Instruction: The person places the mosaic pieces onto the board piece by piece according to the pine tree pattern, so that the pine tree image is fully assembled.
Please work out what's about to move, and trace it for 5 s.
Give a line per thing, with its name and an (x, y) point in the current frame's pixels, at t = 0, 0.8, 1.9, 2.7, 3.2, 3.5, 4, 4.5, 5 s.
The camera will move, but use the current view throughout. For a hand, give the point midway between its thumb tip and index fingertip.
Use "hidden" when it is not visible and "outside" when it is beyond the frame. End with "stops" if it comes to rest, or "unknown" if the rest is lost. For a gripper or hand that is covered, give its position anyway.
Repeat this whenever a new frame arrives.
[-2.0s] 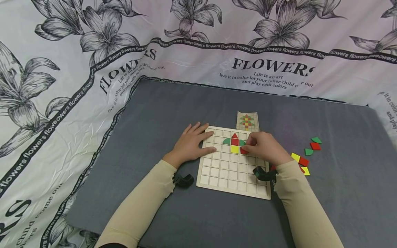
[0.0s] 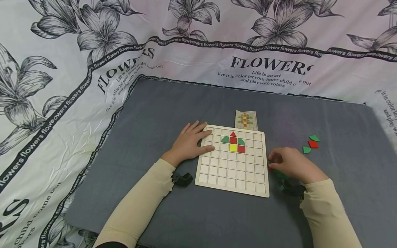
red square tile: hidden (272, 168) (242, 147) (225, 146) stops
right hand: (271, 165) (272, 169) (247, 147) (230, 144) (229, 145) (229, 146) (231, 145) (239, 147) (253, 152)

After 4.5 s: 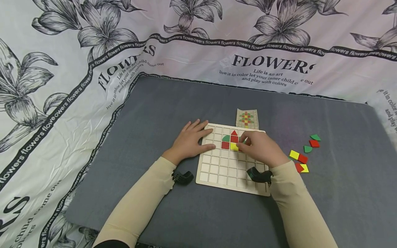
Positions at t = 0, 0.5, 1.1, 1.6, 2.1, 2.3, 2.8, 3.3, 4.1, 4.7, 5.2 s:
green quarter-circle tile: hidden (278, 174) (278, 174) (278, 174) (279, 174) (277, 174) (269, 158) (259, 150) (250, 149) stops
right hand: (241, 146) (254, 151) (268, 164) (279, 172) (280, 176) (280, 175) (270, 160) (259, 149) (249, 146) (250, 149) (251, 149)

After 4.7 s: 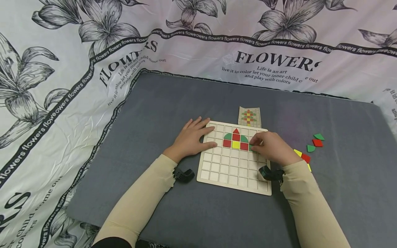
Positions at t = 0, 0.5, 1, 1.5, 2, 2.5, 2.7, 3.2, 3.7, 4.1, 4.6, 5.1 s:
green quarter-circle tile: (281, 172) (281, 172) (281, 172) (281, 172) (281, 172) (281, 171) (279, 171) (270, 159) (250, 146) (234, 141) (223, 139) (219, 141)
right hand: (253, 147) (254, 148) (258, 151) (269, 158) (279, 170) (281, 173) (280, 173) (271, 160) (254, 148) (239, 142) (229, 139) (224, 141)

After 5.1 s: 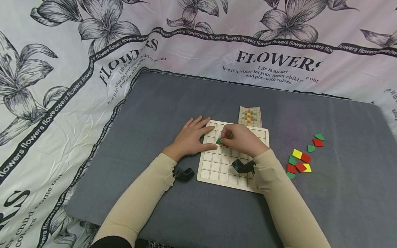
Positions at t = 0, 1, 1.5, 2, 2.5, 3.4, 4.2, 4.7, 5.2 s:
red square tile: (292, 169) (292, 169) (292, 169) (292, 169) (292, 169) (292, 169) (291, 169) (286, 170) (279, 163)
right hand: (224, 141) (222, 142) (226, 141) (240, 143) (253, 145) (281, 156) (292, 170) (285, 171) (279, 166)

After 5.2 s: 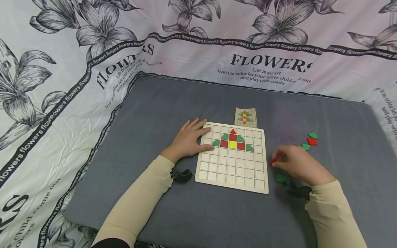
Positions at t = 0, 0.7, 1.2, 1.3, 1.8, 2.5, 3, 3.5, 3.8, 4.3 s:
red square tile: (274, 161) (241, 150) (232, 152) stops
right hand: (274, 164) (244, 153) (233, 153) (233, 153) (233, 153) (234, 154) (243, 156) (256, 158) (264, 162) (277, 172)

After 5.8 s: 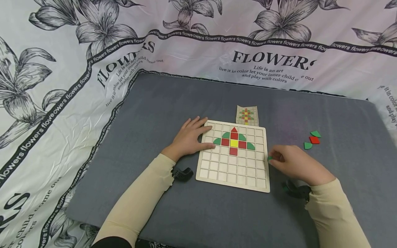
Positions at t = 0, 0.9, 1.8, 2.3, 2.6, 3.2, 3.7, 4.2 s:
green quarter-circle tile: (270, 158) (235, 150) (224, 150) stops
right hand: (269, 160) (240, 150) (228, 149) (228, 149) (227, 150) (238, 150) (251, 152) (266, 153)

